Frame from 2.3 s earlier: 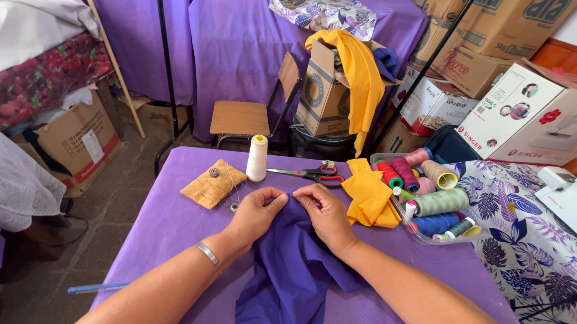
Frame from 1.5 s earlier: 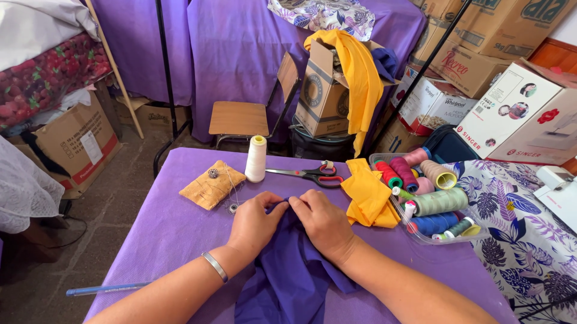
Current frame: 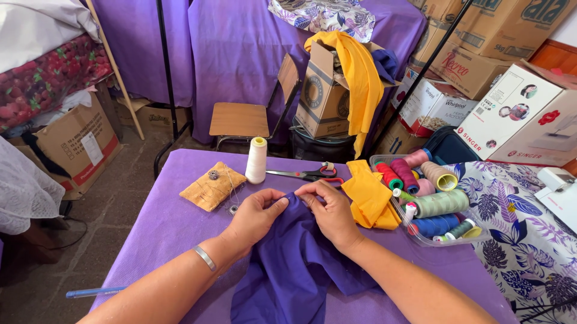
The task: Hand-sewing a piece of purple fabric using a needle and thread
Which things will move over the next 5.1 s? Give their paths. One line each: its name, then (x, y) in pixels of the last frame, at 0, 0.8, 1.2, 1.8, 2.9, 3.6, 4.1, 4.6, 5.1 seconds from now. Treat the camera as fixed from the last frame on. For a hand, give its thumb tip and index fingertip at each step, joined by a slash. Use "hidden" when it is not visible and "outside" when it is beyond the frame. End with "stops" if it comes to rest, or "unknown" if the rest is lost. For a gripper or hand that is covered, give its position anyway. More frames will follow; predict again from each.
purple fabric piece: (292, 258) (289, 262) (290, 260) (290, 260) (288, 265) (281, 280) (294, 260) stops
sewing needle with white thread: (295, 194) (294, 195) (294, 195) (294, 196) hidden (270, 231) (261, 293) (282, 245) (300, 204)
left hand: (287, 200)/(291, 199) (291, 205)/(290, 204) (287, 201)/(287, 201) (290, 202)/(292, 204) (292, 205)/(293, 206) (295, 201)/(290, 214) (291, 197)/(292, 209) (291, 198)/(295, 205) (297, 208)/(300, 205)
right hand: (300, 191)/(297, 192) (300, 200)/(296, 200) (300, 191)/(297, 193) (297, 196)/(296, 192) (286, 211)/(283, 208) (270, 244)/(267, 242) outside unknown

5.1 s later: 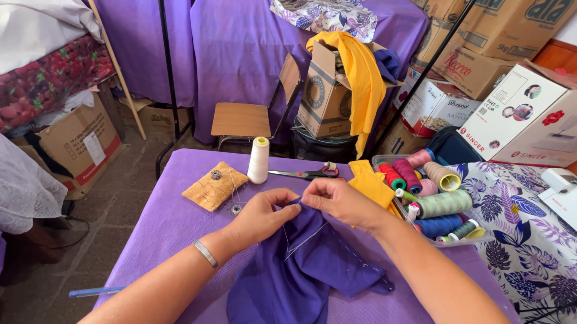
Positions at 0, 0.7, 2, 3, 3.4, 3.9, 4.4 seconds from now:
sewing needle with white thread: (302, 203) (316, 198) hidden (319, 193) (300, 177) (297, 197) (296, 199)
left hand: (299, 208)/(302, 205) (306, 207)/(303, 206) (288, 199)/(289, 200) (295, 204)/(295, 206) (291, 205)/(293, 203) stops
right hand: (301, 195)/(302, 200) (314, 192)/(317, 193) unknown

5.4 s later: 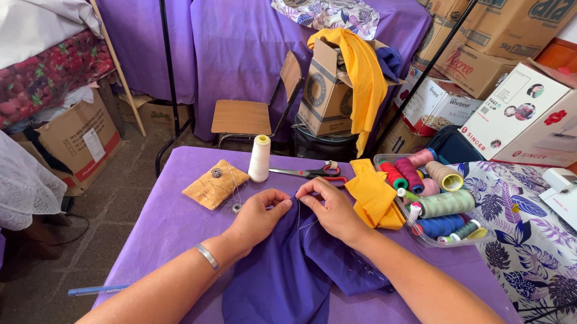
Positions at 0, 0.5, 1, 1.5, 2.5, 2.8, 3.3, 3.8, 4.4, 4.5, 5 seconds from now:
right hand: (300, 195)/(299, 195) (297, 199)/(296, 197) (299, 197)/(298, 196) (304, 193)/(298, 193) (309, 192)/(300, 193) (302, 190)/(301, 194) (299, 197)/(298, 195) (302, 191)/(299, 192) (301, 200)/(298, 204) (298, 205)/(297, 209) (302, 192)/(300, 194)

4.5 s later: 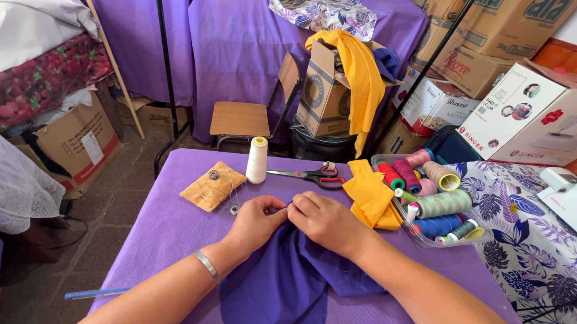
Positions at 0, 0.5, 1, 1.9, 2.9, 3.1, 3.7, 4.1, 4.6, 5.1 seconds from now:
purple fabric piece: (289, 265) (291, 261) (292, 260) (291, 261) (270, 286) (301, 246) (291, 261) (290, 266) (291, 258) (290, 261)
sewing needle with white thread: (296, 199) (296, 200) (298, 200) (295, 202) (268, 234) (259, 256) (260, 286) (299, 195) (317, 195) (307, 180)
left hand: (290, 212)/(286, 209) (287, 207)/(287, 204) (290, 204)/(293, 205) (289, 205)/(290, 205) (289, 203)/(286, 212) (289, 202)/(288, 211) (287, 201)/(287, 206) (290, 200)/(293, 202) (293, 203)/(294, 207) (287, 208)/(291, 205)
right hand: (296, 206)/(295, 210) (299, 193)/(298, 195) (299, 196)/(298, 195) (295, 200)/(296, 198) (262, 256)/(260, 253) (249, 292)/(245, 290) outside (301, 192)/(300, 193) (314, 191)/(318, 192) (325, 184)/(311, 180)

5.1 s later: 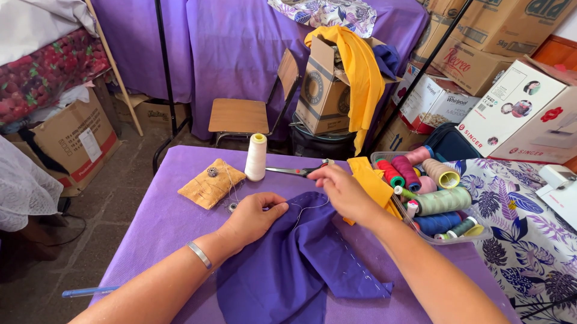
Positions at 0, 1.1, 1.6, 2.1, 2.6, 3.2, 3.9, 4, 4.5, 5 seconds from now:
sewing needle with white thread: (307, 178) (292, 202) (291, 203) (291, 204) (291, 206) (291, 203) (292, 204) (292, 204) (294, 197) hidden
right hand: (324, 182)/(310, 178) (297, 196)/(298, 199) (297, 199)/(298, 205) (295, 198)/(297, 202) (295, 198)/(295, 201) (295, 198)/(295, 199) (294, 199)/(293, 195) (293, 200)/(292, 197) (297, 193)/(295, 193) (300, 197)/(296, 199)

